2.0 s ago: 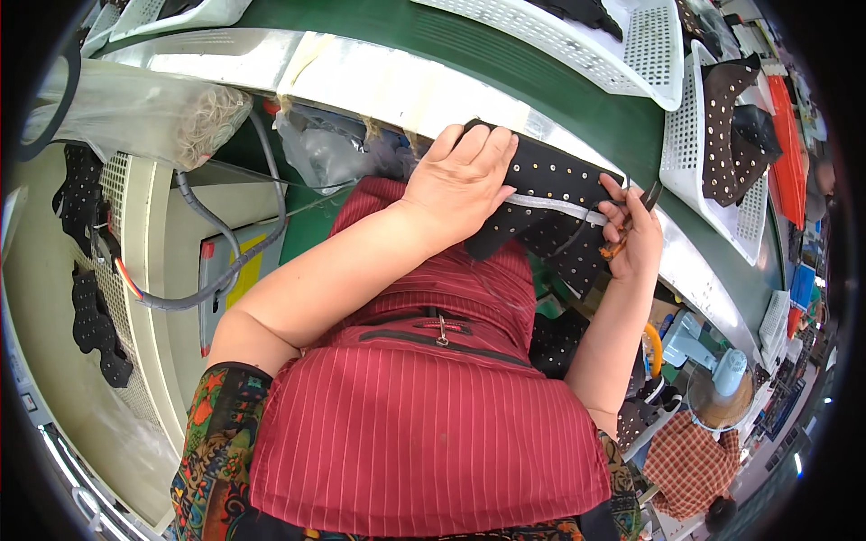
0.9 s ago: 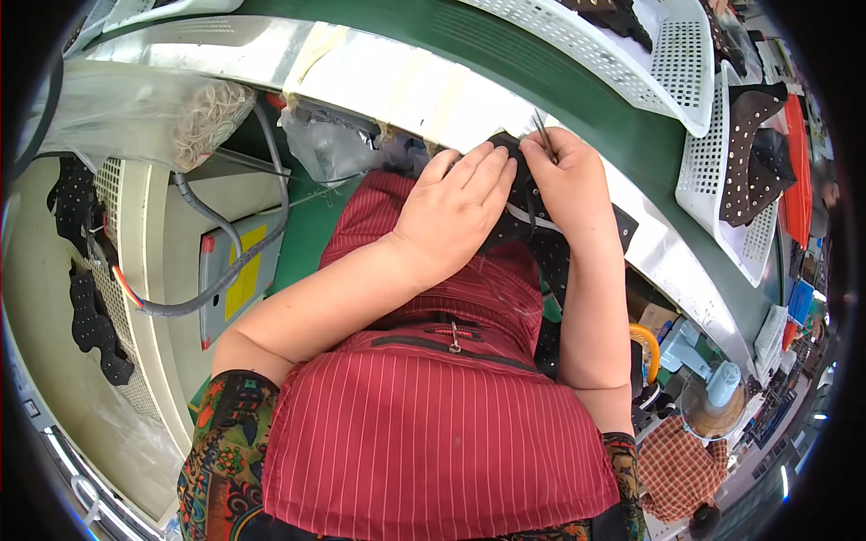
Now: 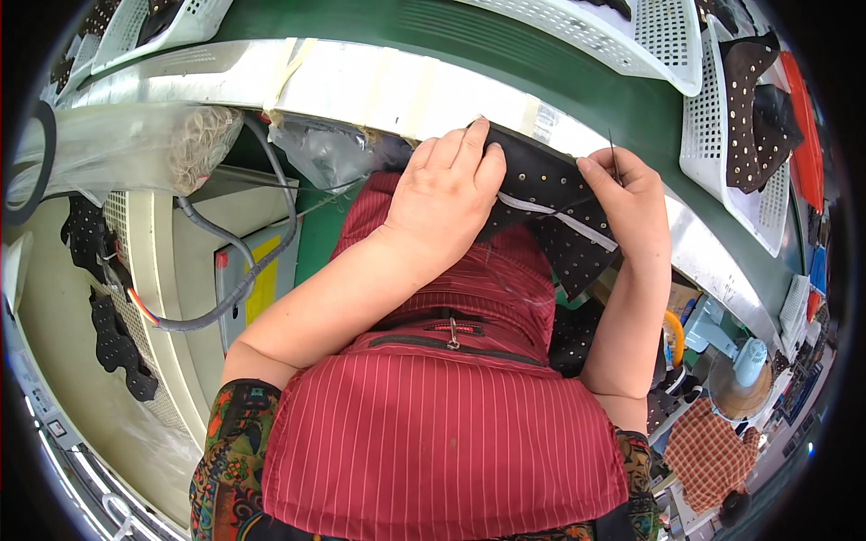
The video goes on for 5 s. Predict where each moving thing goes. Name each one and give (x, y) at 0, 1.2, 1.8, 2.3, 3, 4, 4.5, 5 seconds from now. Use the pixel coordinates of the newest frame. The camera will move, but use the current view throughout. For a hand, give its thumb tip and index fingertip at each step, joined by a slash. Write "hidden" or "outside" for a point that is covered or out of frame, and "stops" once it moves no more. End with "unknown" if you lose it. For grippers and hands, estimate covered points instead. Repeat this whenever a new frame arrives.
black studded shoe upper: (539, 196) (542, 194) (529, 186) (519, 176) (564, 187) (573, 201) (586, 219) (588, 225)
thread snips: (616, 165) (580, 156) (581, 151) (574, 149) (588, 200) (637, 200) (634, 194) (649, 203)
thin black tape strip: (562, 208) (553, 213) (555, 210) (545, 213) hidden (592, 236) stops
left hand: (481, 195)/(494, 145) (490, 170)/(555, 156) (475, 188)/(527, 139) (469, 191)/(482, 121) (530, 217)/(557, 184) (531, 221)/(571, 169) (551, 201)/(602, 189) (553, 194)/(611, 186)
right hand: (584, 160)/(587, 172) (571, 161)/(583, 167) (571, 160)/(579, 163) (570, 159)/(576, 162) (589, 210)/(598, 212) (622, 201)/(623, 206) (623, 198)/(625, 201) (631, 204)/(626, 198)

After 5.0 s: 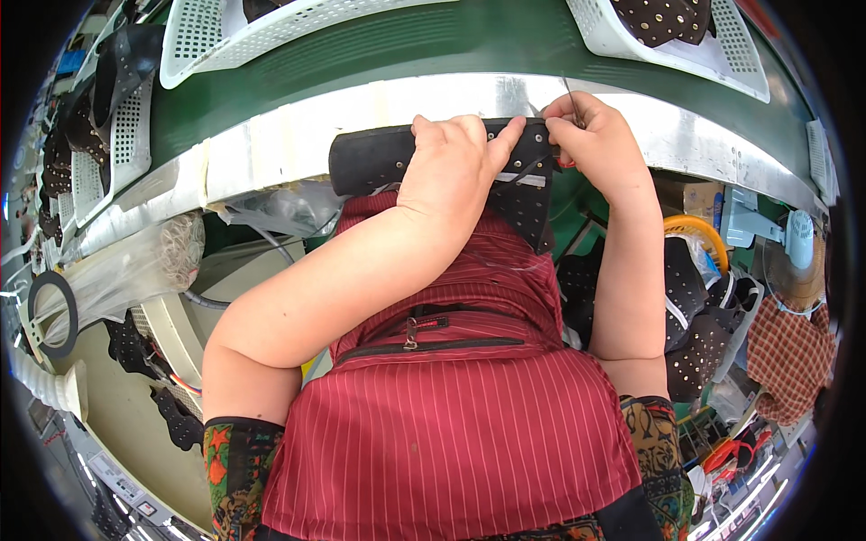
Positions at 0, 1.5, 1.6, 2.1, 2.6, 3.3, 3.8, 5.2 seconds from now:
black studded shoe upper: (514, 169) (521, 182) (528, 186) (506, 243) (405, 287) (273, 305) (164, 325) (410, 217)
thread snips: (575, 111) (564, 114) (576, 127) (581, 195) (478, 287) (463, 360) (511, 295) (570, 66)
thin black tape strip: (525, 172) (524, 179) hidden hidden hidden (316, 316) (226, 338) (305, 217)
left hand: (459, 157)/(518, 117) (515, 141)/(513, 115) (519, 154)/(515, 132) (486, 255)/(497, 216) (388, 276)/(383, 260) (214, 294)/(206, 290) (90, 360)/(90, 358) (242, 198)/(261, 188)
right hand: (552, 123)/(550, 119) (548, 129)/(550, 112) (549, 136)/(548, 113) (530, 219)/(524, 159) (436, 310)/(420, 260) (450, 381)/(444, 353) (493, 302)/(505, 286) (516, 94)/(536, 57)

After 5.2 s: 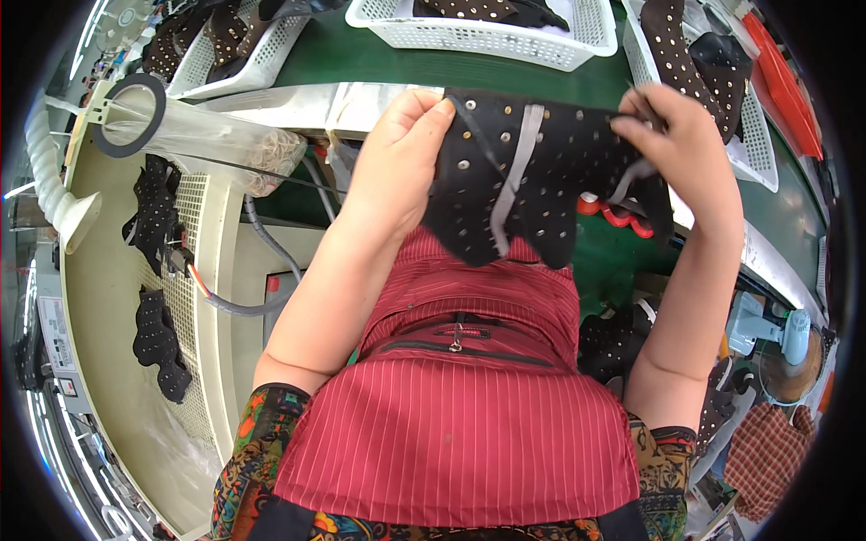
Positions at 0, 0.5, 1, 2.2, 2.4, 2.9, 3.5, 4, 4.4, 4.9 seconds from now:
black studded shoe upper: (548, 169) (521, 135) (516, 139) (511, 162) (510, 166) (507, 180) (515, 175) (515, 171) (514, 180) (501, 198)
thread snips: (652, 116) (556, 148) (563, 147) (551, 137) (544, 139) (539, 144) (557, 143) (550, 143) (529, 151) (508, 167)
thin black tape strip: (480, 138) (480, 122) (500, 135) (497, 133) (495, 135) (495, 139) (495, 139) (494, 140) (484, 159) (469, 178)
left hand: (447, 101)/(460, 104) (454, 104)/(464, 109) (474, 125)/(474, 126) (485, 142)/(493, 135) (483, 147)/(490, 140) (489, 145)/(488, 137) (472, 139)/(476, 147) (472, 145)/(483, 137) (463, 164)/(477, 157) (472, 196)/(480, 187)
right hand: (623, 123)/(636, 109) (521, 148)/(533, 134) (528, 154)/(526, 153) (515, 137)/(521, 145) (510, 138)/(517, 146) (509, 146)/(520, 154) (521, 142)/(529, 150) (517, 144)/(529, 144) (506, 156)/(512, 150) (491, 175)/(501, 170)

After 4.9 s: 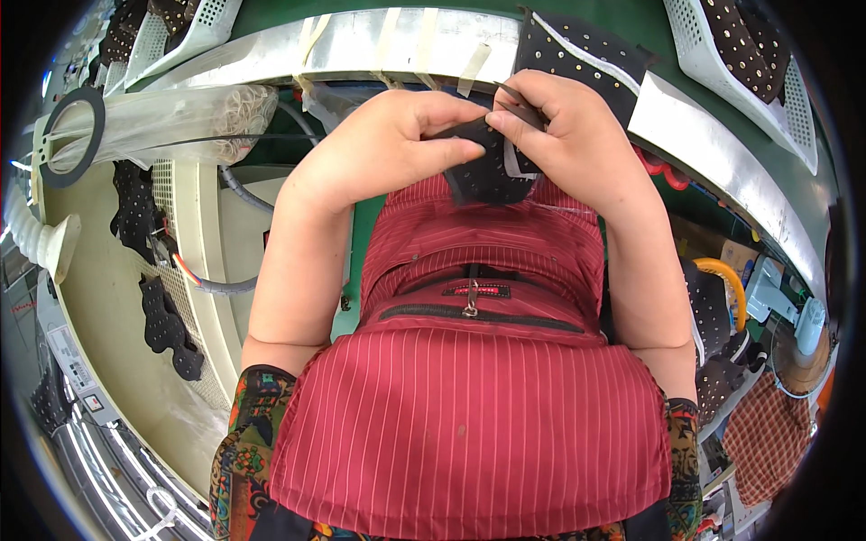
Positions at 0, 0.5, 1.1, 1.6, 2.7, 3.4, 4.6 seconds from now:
black studded shoe upper: (514, 149) (514, 143) (513, 96) (509, 118) (506, 122) (508, 118) (521, 136)
thread snips: (522, 108) (543, 109) (557, 103) (542, 79) (552, 97) (552, 99) (566, 148)
thin black tape strip: (471, 123) (487, 110) (487, 106) (477, 97) (483, 106) (488, 109) (503, 119)
left hand: (475, 147)/(486, 134) (467, 132)/(482, 117) (461, 116)/(477, 95) (463, 123)/(480, 104) (461, 124)/(474, 106) (466, 123)/(475, 108) (479, 128)/(492, 124)
right hand: (500, 119)/(512, 111) (513, 124)/(511, 91) (515, 116)/(518, 111) (506, 89)/(517, 86) (505, 103)/(509, 97) (517, 108)/(519, 108) (532, 137)/(519, 116)

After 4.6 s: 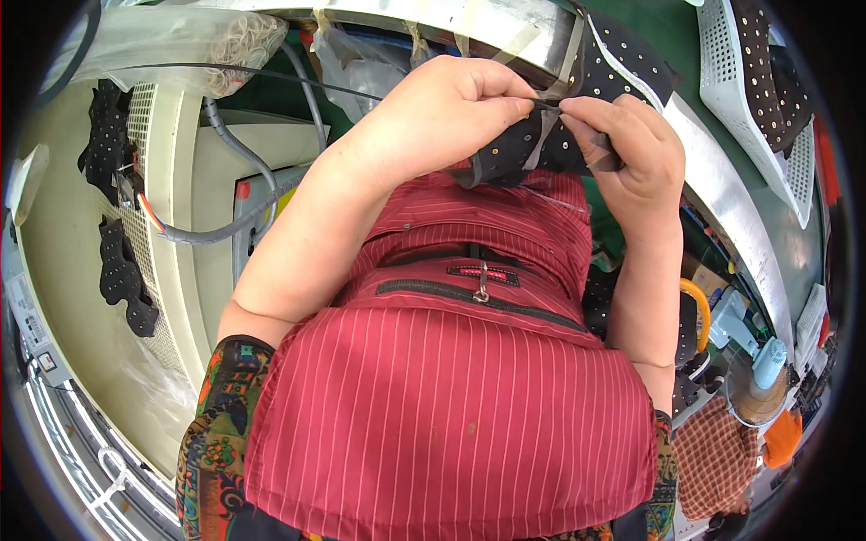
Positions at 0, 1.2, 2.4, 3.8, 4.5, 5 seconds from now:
black studded shoe upper: (562, 124) (567, 120) (553, 134) (535, 123) (531, 125) (536, 115)
thread snips: (608, 149) (626, 107) (574, 94) (550, 76) (547, 76) (582, 73)
thin black tape strip: (547, 103) (551, 91) (515, 92) (510, 94) (506, 87) (515, 76)
left hand: (519, 105)/(529, 104) (528, 101)/(535, 92) (514, 124)/(517, 101) (505, 117)/(515, 104) (507, 104)/(508, 98) (505, 101)/(513, 86)
right hand: (573, 128)/(571, 104) (578, 94)/(576, 91) (535, 91)/(531, 91) (530, 79)/(541, 72) (521, 86)/(529, 81) (555, 79)/(561, 73)

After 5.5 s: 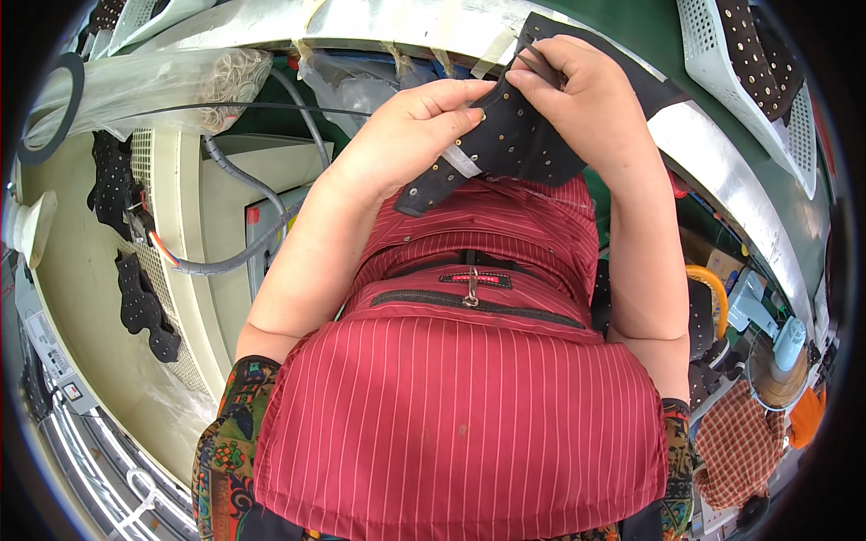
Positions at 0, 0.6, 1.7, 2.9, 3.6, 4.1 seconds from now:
black studded shoe upper: (521, 124) (524, 131) (521, 136) (507, 133) (503, 133) (520, 126)
thread snips: (544, 68) (537, 82) (570, 99) (573, 102) (579, 109) (565, 77)
thin black tape strip: (495, 88) (493, 88) (523, 98) (493, 102) (493, 109) (496, 84)
left hand: (483, 118)/(492, 93) (483, 99)/(487, 91) (505, 119)/(512, 92) (468, 142)/(496, 70) (463, 128)/(477, 64) (467, 134)/(483, 67)
right hand: (518, 75)/(528, 69) (511, 99)/(515, 82) (521, 115)/(542, 88) (522, 108)/(516, 103) (521, 110)/(518, 103) (519, 75)/(519, 74)

